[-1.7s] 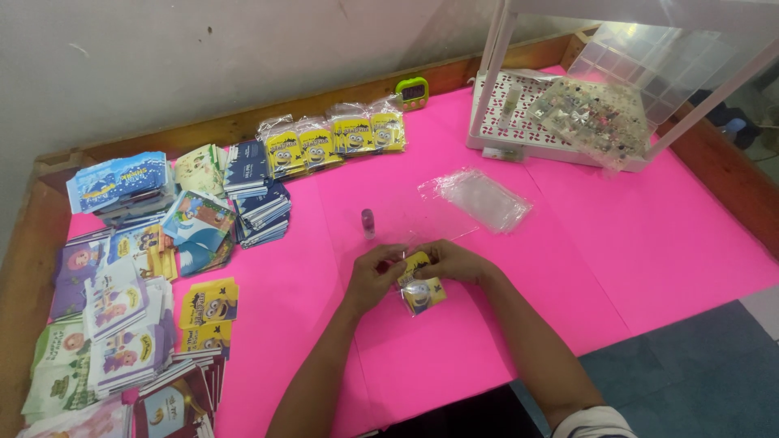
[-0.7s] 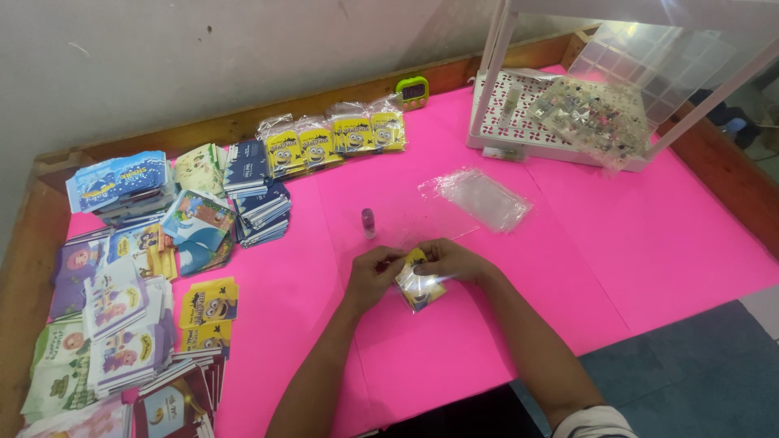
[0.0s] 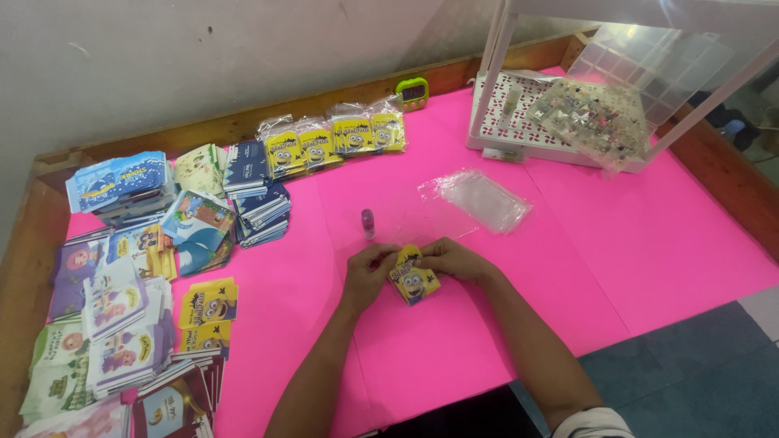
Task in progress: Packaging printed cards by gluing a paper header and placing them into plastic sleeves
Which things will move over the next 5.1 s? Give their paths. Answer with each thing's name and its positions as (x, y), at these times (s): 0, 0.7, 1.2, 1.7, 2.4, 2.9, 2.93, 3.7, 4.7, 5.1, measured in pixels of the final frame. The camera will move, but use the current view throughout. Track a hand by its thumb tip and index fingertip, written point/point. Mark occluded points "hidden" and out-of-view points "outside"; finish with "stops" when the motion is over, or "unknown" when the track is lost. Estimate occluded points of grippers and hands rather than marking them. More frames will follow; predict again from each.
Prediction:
yellow Minion card in clear sleeve: (414, 277) (413, 263) (402, 241) (387, 230) (297, 167) (288, 142) (286, 142) (284, 143) hidden hidden
yellow Minion card with white back: (207, 318) (207, 318) (207, 318) (207, 318) (207, 318) (207, 318) (207, 318) (207, 318) (235, 297) (392, 276)
left hand: (397, 255)/(401, 247) (379, 246)/(375, 242) (384, 251)/(372, 232) (374, 247)/(361, 231) (287, 173)/(285, 168) (311, 155)/(308, 145) (311, 155)/(308, 144) (323, 171)/(316, 142) (269, 266)/(270, 267) (360, 251)/(356, 243)
right hand: (413, 265)/(405, 266) (417, 252)/(410, 255) (414, 253)/(407, 237) (413, 249)/(410, 238) (414, 248)/(410, 245) (415, 250)/(411, 247) (416, 250)/(412, 247) (420, 246)/(417, 245) (414, 254)/(411, 250) (425, 263)/(407, 255)

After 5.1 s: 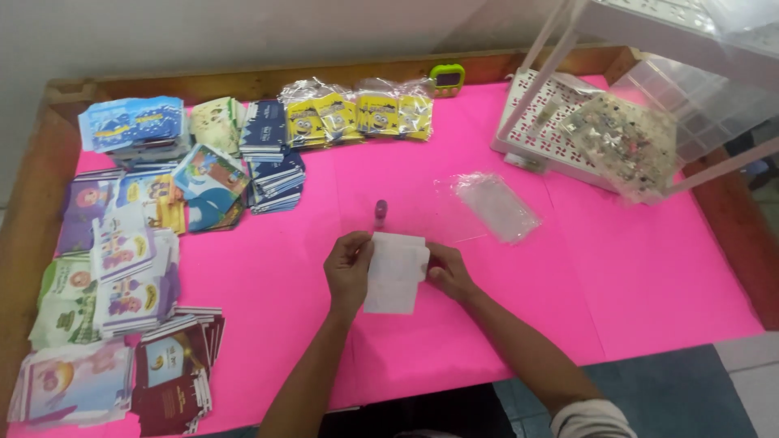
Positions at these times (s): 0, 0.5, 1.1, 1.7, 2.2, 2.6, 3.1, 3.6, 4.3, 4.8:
yellow Minion card with white back: (396, 273) (414, 274) (427, 292) (424, 284) (430, 284) (431, 305) (426, 304) (425, 307) (423, 301) (421, 299)
purple glue stick: (380, 213) (380, 213) (380, 213) (380, 213) (380, 213) (380, 213) (397, 238) (418, 252) (398, 261) (393, 275)
left hand: (368, 243)/(366, 235) (402, 254)/(396, 236) (412, 257)/(410, 240) (411, 258)/(412, 242) (415, 263)/(409, 235) (400, 235)/(369, 208) (400, 243)/(395, 224) (425, 259)/(425, 237) (401, 264)/(409, 238) (400, 277)/(404, 254)
right hand: (429, 266)/(412, 252) (433, 250)/(429, 241) (437, 263)/(428, 265) (439, 260)/(440, 243) (442, 260)/(442, 249) (431, 269)/(428, 265) (415, 300)/(418, 292) (411, 305)/(411, 296) (413, 304)/(412, 294) (409, 313)/(408, 292)

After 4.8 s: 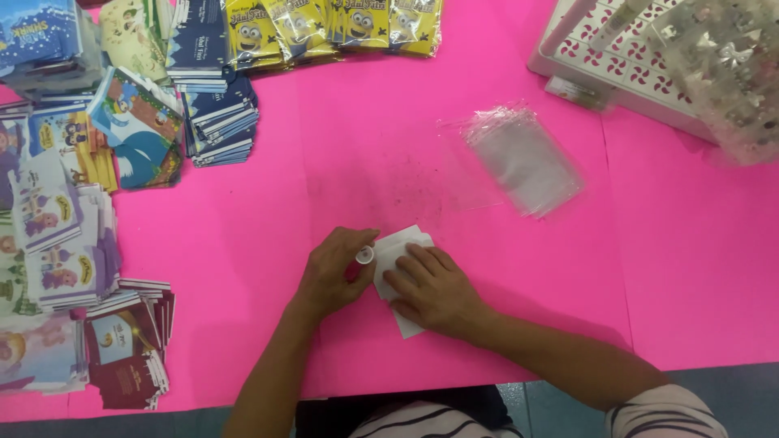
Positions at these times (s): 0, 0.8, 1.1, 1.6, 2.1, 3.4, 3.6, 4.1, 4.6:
yellow Minion card with white back: (405, 277) (403, 282) (402, 284) (400, 288) (402, 284) (416, 269) (415, 267) (420, 272) (421, 261)
purple glue stick: (363, 259) (360, 300) (337, 234) (355, 187) (360, 186) stops
left hand: (373, 258)/(377, 233) (351, 303)/(355, 307) (337, 243)/(331, 210) (368, 194)/(340, 156) (370, 194)/(350, 151) (392, 242)/(396, 238) (396, 252)/(398, 236) (395, 264)/(399, 236) (396, 265)/(402, 246)
right hand: (385, 299)/(385, 273) (399, 284)/(390, 241) (400, 282)/(392, 238) (395, 282)/(393, 249) (398, 270)/(379, 242) (434, 250)/(424, 232) (425, 247)/(422, 232) (411, 316)/(420, 260) (424, 277)/(433, 256)

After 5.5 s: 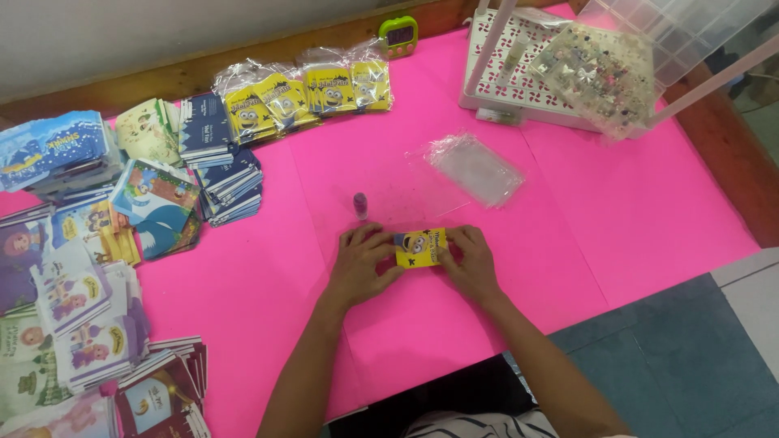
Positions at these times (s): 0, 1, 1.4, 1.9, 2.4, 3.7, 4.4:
yellow Minion card with white back: (420, 248) (413, 261) (413, 263) (423, 241) (439, 259) (398, 237) (415, 255)
clear plastic sleeve: (432, 185) (432, 185) (432, 185) (432, 185) (432, 185) (428, 229) (439, 270)
left hand: (402, 269)/(397, 254) (401, 259)/(403, 241) (401, 259)/(402, 243) (410, 256)/(409, 261) (427, 269)/(414, 233) (392, 244)/(398, 239) (412, 256)/(409, 253)
right hand: (441, 249)/(443, 234) (428, 253)/(426, 239) (428, 253)/(426, 243) (430, 284)/(434, 269) (436, 268)/(438, 266) (445, 247)/(440, 241) (447, 245)/(444, 223)

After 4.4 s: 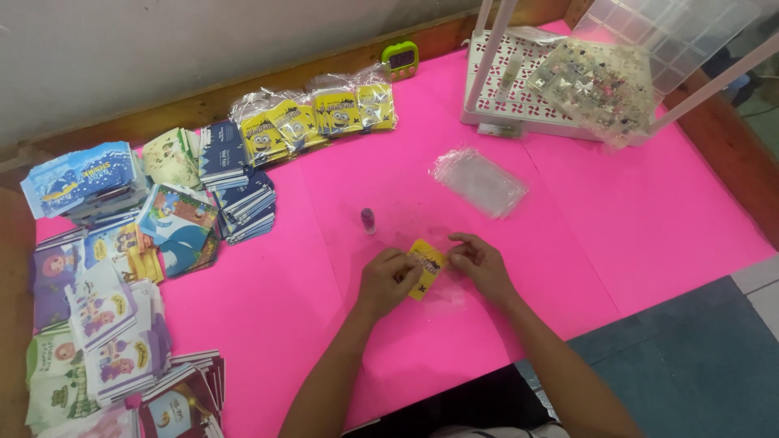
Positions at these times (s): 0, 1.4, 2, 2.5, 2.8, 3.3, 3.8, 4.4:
yellow Minion card with white back: (422, 268) (404, 251) (417, 257) (408, 246) (406, 245) (408, 252) (409, 258) (418, 261)
clear plastic sleeve: (448, 282) (458, 306) (449, 303) (443, 290) (440, 285) (441, 279) (436, 284) (430, 280)
left hand: (419, 269)/(416, 267) (407, 263)/(378, 232) (432, 279)/(430, 262) (397, 254)/(408, 245) (398, 259)/(380, 230) (400, 265)/(379, 230) (396, 265)/(391, 234) (402, 256)/(403, 239)
right hand: (454, 257)/(450, 236) (437, 274)/(433, 267) (439, 267)/(441, 266) (439, 277)/(437, 266) (440, 275)/(439, 264) (438, 275)/(436, 268) (438, 272)/(435, 265) (436, 269)/(434, 262)

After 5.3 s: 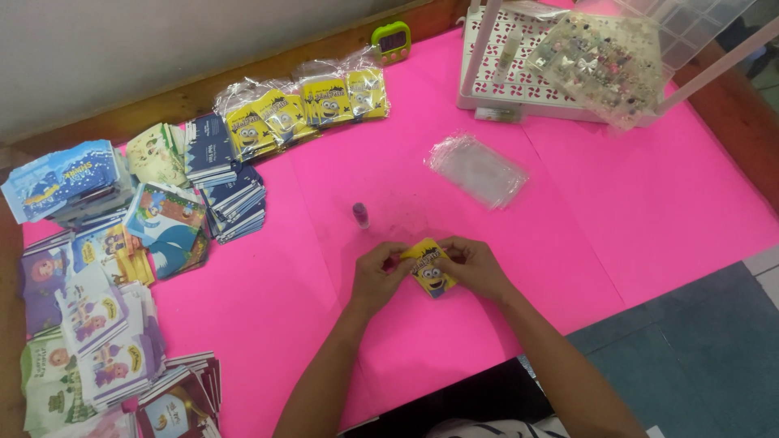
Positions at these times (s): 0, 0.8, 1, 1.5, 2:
yellow Minion card with white back: (428, 268) (439, 276) (427, 262) (428, 261) (423, 248)
clear plastic sleeve: (428, 266) (436, 270) (425, 258) (426, 259) (422, 249)

